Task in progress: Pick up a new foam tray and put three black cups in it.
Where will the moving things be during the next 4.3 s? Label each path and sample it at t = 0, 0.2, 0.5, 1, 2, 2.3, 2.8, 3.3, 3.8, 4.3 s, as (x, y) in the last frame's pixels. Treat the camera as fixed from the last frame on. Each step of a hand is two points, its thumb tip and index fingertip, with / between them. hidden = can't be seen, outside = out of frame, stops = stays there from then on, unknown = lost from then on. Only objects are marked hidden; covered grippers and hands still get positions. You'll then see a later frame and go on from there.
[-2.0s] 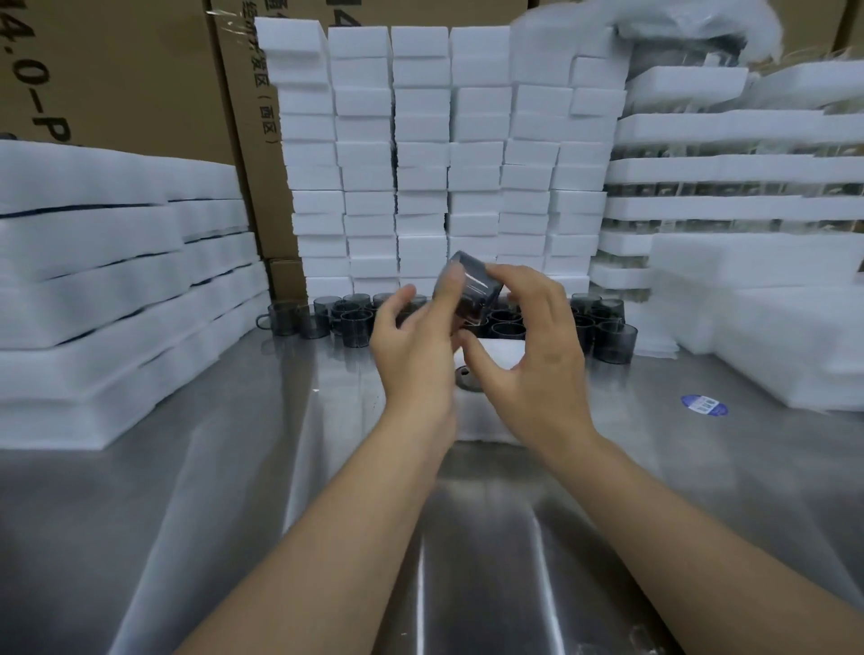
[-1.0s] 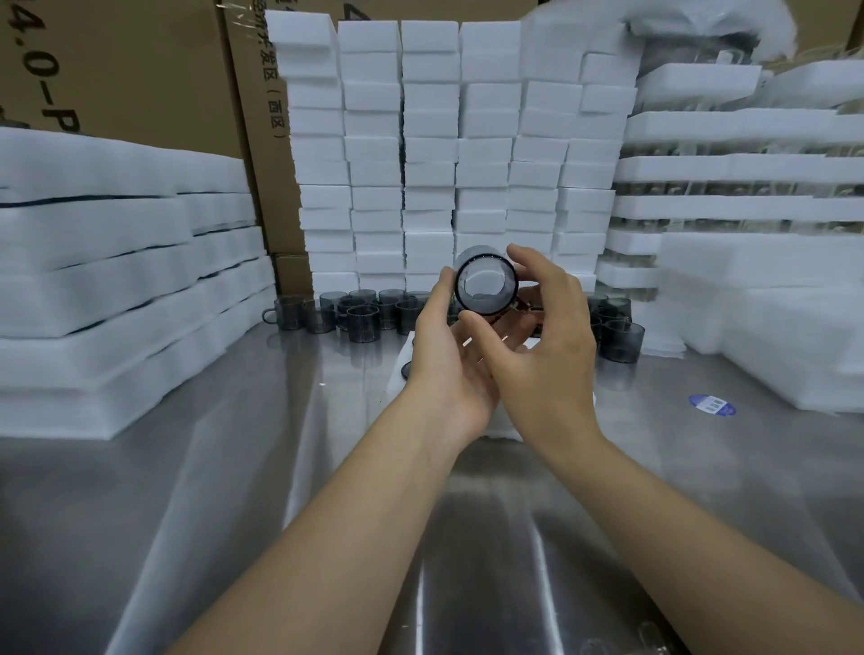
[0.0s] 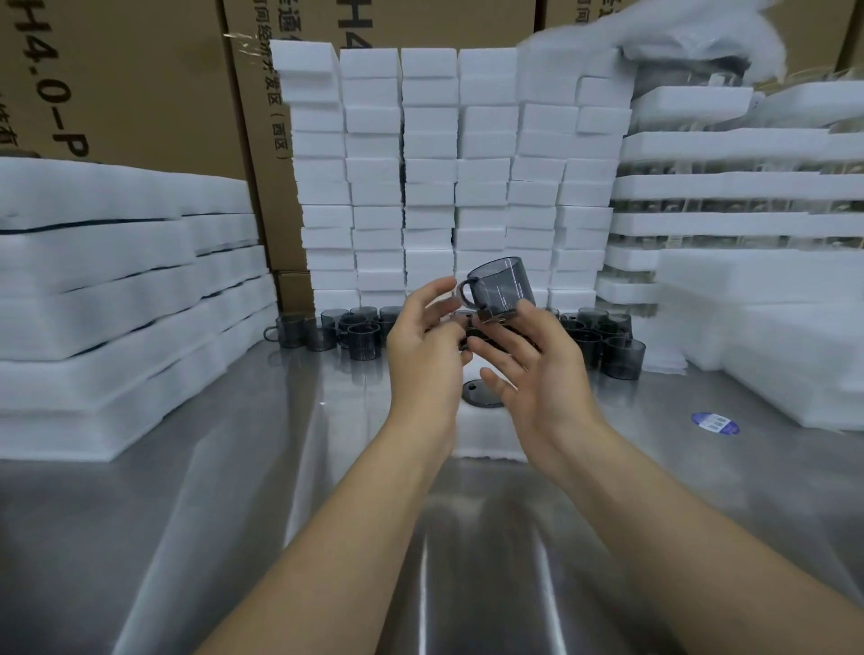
smoky black glass cup: (498, 288) (497, 292) (485, 293) (482, 288) (487, 289) (493, 316) (581, 344) (585, 333) (532, 346) (445, 372)
white foam tray filled with cups: (486, 416) (486, 416) (486, 416) (486, 416) (486, 416) (486, 416) (491, 408) (488, 451) (501, 477) (499, 480)
left hand: (458, 330)/(459, 283) (488, 324)/(465, 270) (479, 322)/(457, 265) (481, 316)/(454, 262) (488, 325)/(468, 248) (496, 343)/(483, 273) (422, 359)/(402, 352) (404, 355)/(406, 383) (394, 348)/(405, 382) (451, 313)/(464, 323)
right hand: (515, 308)/(491, 312) (524, 303)/(480, 319) (512, 315)/(480, 313) (481, 315)/(482, 305) (513, 298)/(456, 328) (496, 298)/(504, 285) (579, 309)/(567, 337) (576, 296)/(570, 324) (519, 316)/(555, 355) (500, 360)/(498, 336)

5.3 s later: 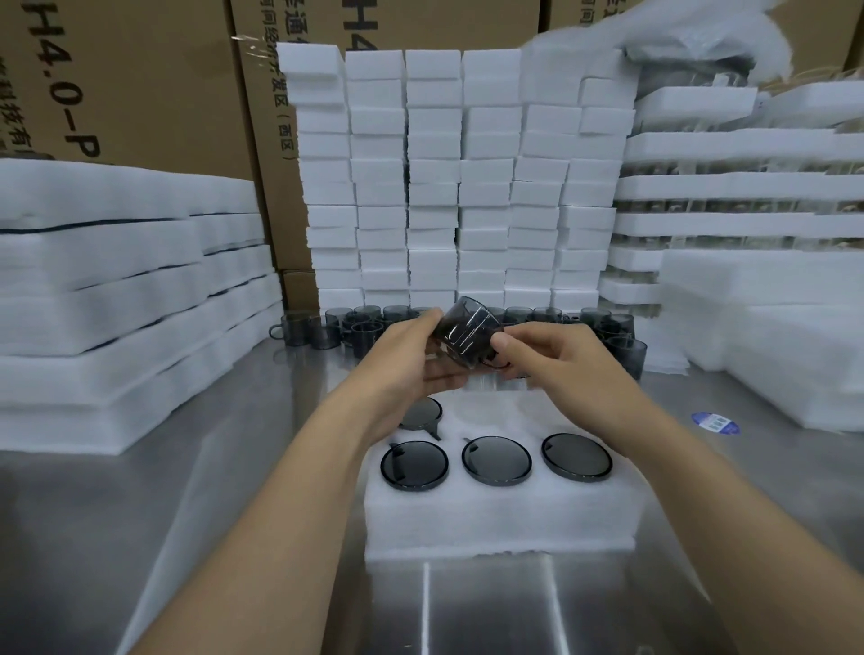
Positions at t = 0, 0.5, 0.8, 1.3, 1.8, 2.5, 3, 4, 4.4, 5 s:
smoky black glass cup: (468, 332) (475, 387) (480, 395) (482, 401) (479, 412) (474, 399) stops
smoky black glass cup: (629, 358) (629, 358) (629, 358) (629, 358) (629, 358) (629, 358) (629, 358) (636, 375) (528, 290) (535, 257)
left hand: (436, 312)/(468, 328) (422, 381)/(486, 353) (424, 391)/(493, 367) (445, 383)/(505, 373) (487, 395)/(497, 387) (380, 312)/(426, 330) (358, 373)/(342, 385) (371, 370)/(351, 379) (373, 370)/(354, 379) (372, 372)/(355, 387)
right hand: (497, 336)/(483, 336) (489, 391)/(488, 367) (490, 397)/(501, 386) (481, 381)/(491, 396) (479, 414)/(493, 409) (538, 332)/(510, 362) (593, 371)/(610, 393) (620, 385)/(639, 387) (516, 324)/(547, 259) (509, 296)/(548, 232)

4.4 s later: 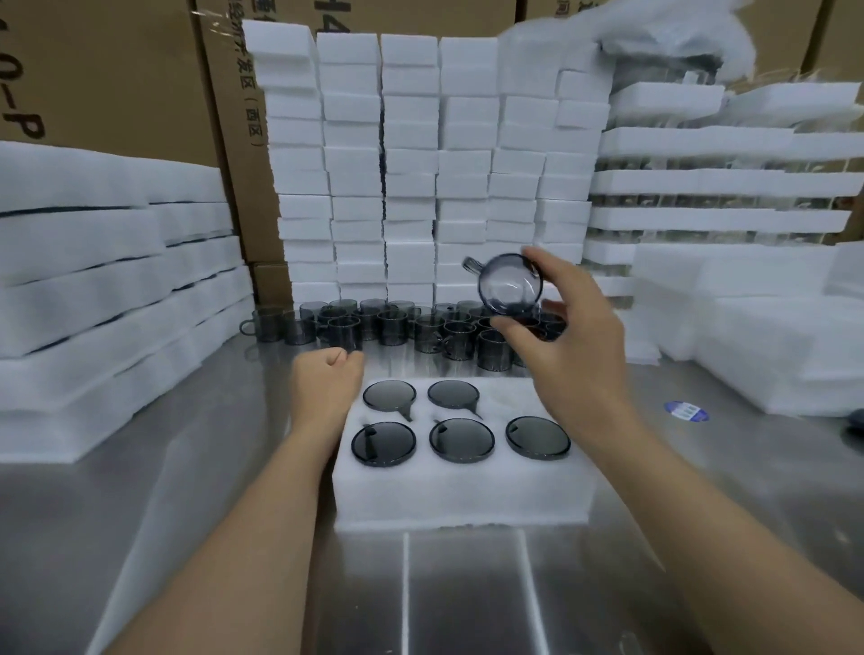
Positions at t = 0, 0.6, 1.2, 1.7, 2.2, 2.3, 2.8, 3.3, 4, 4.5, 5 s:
smoky black glass cup: (510, 284) (518, 249) (501, 272) (500, 314) (480, 308) (480, 312) (478, 318) (473, 316) (521, 373) (520, 379) (518, 380)
left hand: (351, 366)/(331, 376) (350, 368)/(332, 384) (352, 369)/(335, 381) (390, 322)/(376, 316) (482, 337)/(469, 277) (472, 340)/(464, 280) (462, 348)/(456, 279) (470, 339)/(454, 277) (458, 365)/(457, 341) (463, 370)/(462, 346) (465, 371)/(462, 347)
right hand: (497, 318)/(527, 251) (491, 289)/(530, 224) (533, 252)/(460, 294) (480, 311)/(520, 295) (491, 309)/(507, 282) (506, 329)/(505, 272) (489, 349)/(501, 293) (469, 343)/(486, 282) (504, 378)/(549, 378) (493, 379)/(522, 357) (495, 367)/(502, 345)

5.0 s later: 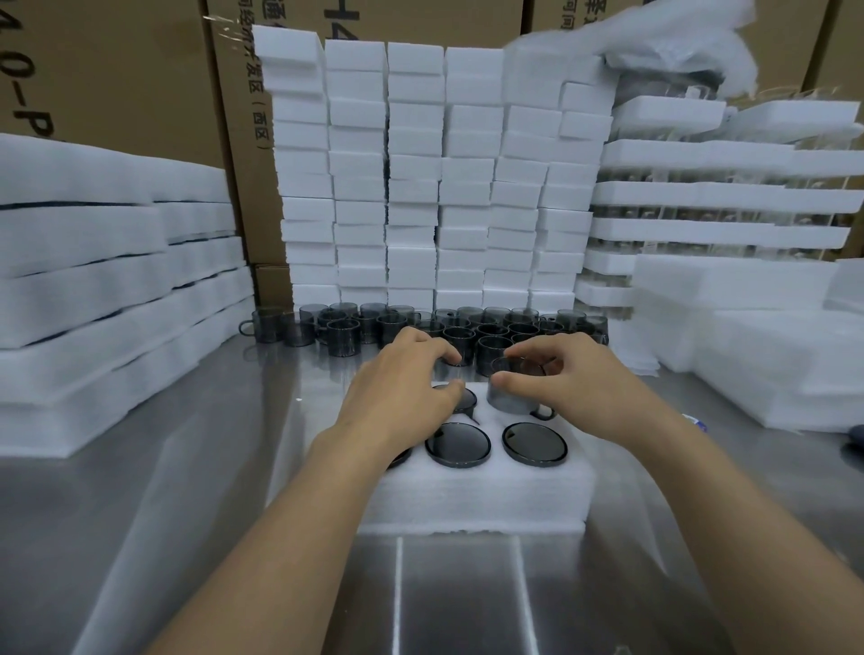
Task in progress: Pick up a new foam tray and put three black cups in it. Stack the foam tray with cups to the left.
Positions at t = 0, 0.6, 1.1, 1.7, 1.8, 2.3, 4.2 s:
left hand: (464, 376)/(461, 352) (470, 381)/(463, 358) (472, 384)/(464, 362) (451, 372)/(456, 375) (442, 384)/(450, 366) (412, 349)/(400, 328) unknown
right hand: (494, 372)/(502, 352) (492, 383)/(501, 364) (494, 400)/(498, 386) (448, 349)/(456, 329) (446, 375)/(459, 361) (491, 333)/(474, 339) unknown

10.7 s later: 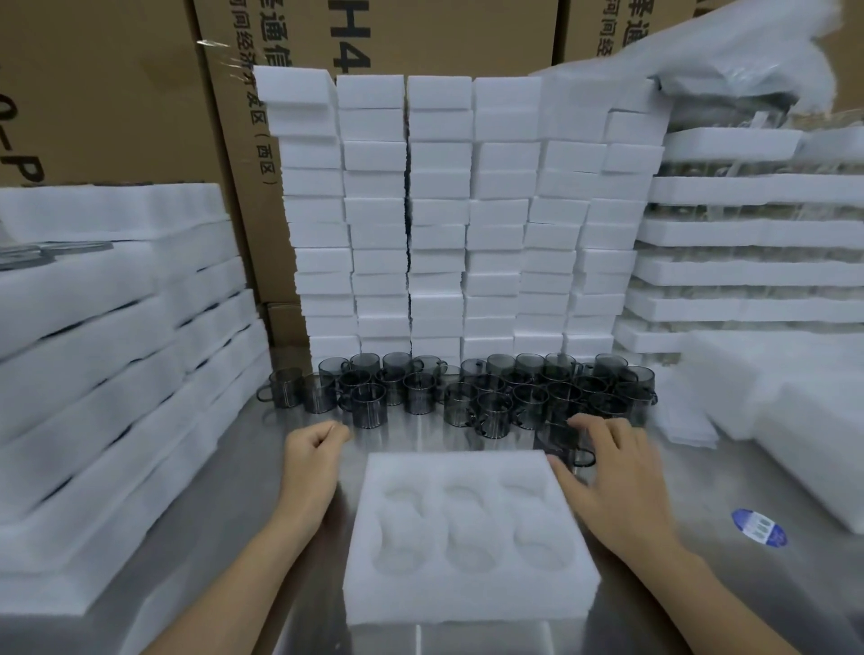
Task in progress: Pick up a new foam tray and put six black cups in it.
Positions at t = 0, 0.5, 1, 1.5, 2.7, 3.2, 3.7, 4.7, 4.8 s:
smoky black glass cup: (562, 444) (566, 458) (475, 482) (468, 494) (479, 523) (472, 530) (470, 527) (495, 507) (517, 481)
left hand: (349, 434)/(323, 452) (354, 437)/(327, 461) (438, 486)/(456, 438) (466, 549)/(460, 449) (488, 567)/(473, 454) (474, 567)/(457, 484) (466, 566)/(445, 486) (479, 564)/(465, 460) (466, 550)/(455, 455)
right hand: (552, 458)/(569, 425) (546, 470)/(566, 441) (461, 526)/(465, 444) (461, 534)/(466, 444) (492, 558)/(479, 475) (495, 566)/(490, 499) (482, 578)/(483, 489) (493, 545)/(500, 481) (503, 518)/(521, 475)

